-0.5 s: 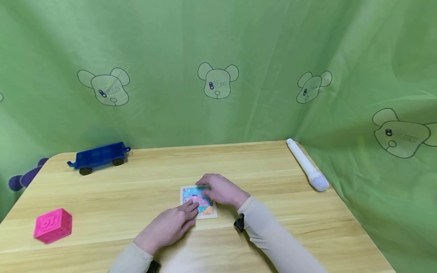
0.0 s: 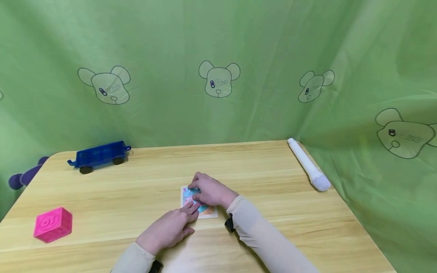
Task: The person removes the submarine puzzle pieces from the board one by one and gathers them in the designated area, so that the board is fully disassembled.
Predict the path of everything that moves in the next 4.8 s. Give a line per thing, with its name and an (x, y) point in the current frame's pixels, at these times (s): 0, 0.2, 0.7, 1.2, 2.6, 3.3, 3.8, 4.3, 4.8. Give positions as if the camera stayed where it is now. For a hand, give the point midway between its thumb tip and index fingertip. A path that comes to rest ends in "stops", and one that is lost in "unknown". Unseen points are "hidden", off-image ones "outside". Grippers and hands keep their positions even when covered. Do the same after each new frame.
light blue and purple corner puzzle piece: (188, 192) (188, 191) (189, 191) (189, 191) (223, 168) (229, 166) stops
right hand: (202, 191) (201, 190) (201, 186) (200, 186) (234, 163) (240, 162) (236, 163) (213, 182) (204, 191)

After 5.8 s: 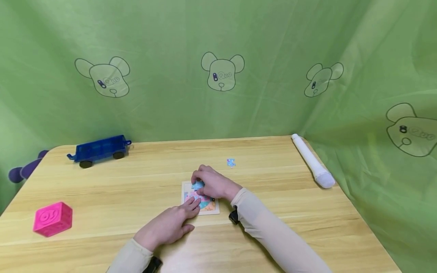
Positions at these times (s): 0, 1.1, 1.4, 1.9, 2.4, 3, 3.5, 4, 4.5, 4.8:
turquoise edge puzzle piece: (198, 185) (198, 185) (198, 184) (200, 185) (226, 173) (251, 161) stops
right hand: (206, 187) (206, 186) (206, 186) (210, 183) (235, 169) (261, 157) (261, 157) (255, 158) (227, 176) (217, 185)

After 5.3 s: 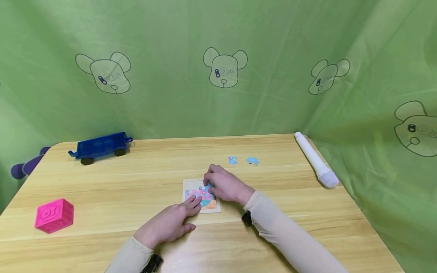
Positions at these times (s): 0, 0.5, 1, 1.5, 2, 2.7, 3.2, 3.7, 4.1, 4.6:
light blue corner puzzle piece: (208, 187) (208, 182) (224, 178) (254, 167) (274, 162) stops
right hand: (218, 187) (217, 179) (234, 171) (264, 160) (282, 157) (285, 157) (280, 153) (247, 165) (220, 184) (208, 189)

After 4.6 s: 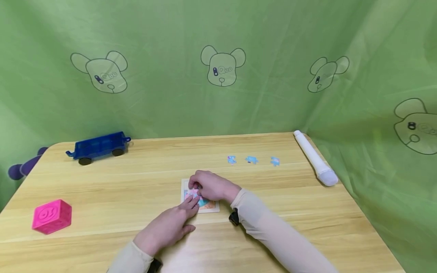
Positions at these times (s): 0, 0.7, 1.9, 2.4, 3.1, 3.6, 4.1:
pale pink edge puzzle piece: (189, 193) (190, 195) (199, 186) (222, 177) (234, 177) (234, 177) hidden
right hand: (206, 189) (204, 190) (210, 181) (236, 172) (248, 173) (247, 171) (238, 173)

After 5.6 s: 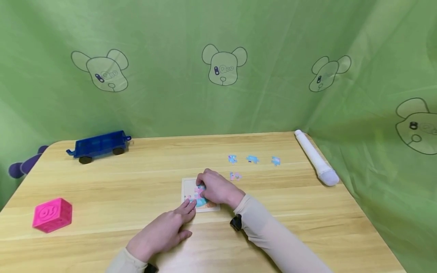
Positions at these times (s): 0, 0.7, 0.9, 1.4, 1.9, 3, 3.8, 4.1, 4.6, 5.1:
pink center puzzle piece: (199, 192) (200, 191) (200, 191) (208, 187) (236, 179) (255, 174) stops
right hand: (210, 189) (210, 186) (210, 185) (218, 180) (247, 172) (264, 168) (246, 175) (232, 183) (218, 191) (217, 191)

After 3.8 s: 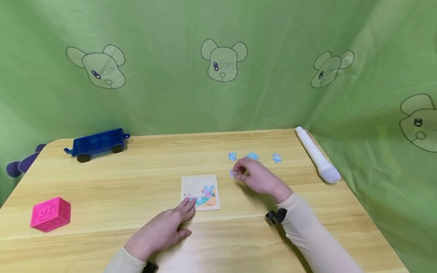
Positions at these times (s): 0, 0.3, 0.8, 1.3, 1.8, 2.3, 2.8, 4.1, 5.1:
blue and pink edge puzzle piece: (208, 190) (208, 190) (209, 190) (208, 190) (208, 190) (208, 189) (208, 189) (270, 173) (278, 172)
right hand: (246, 173) (232, 182) (218, 189) (217, 190) (217, 190) (218, 188) (218, 185) (280, 168) (287, 165)

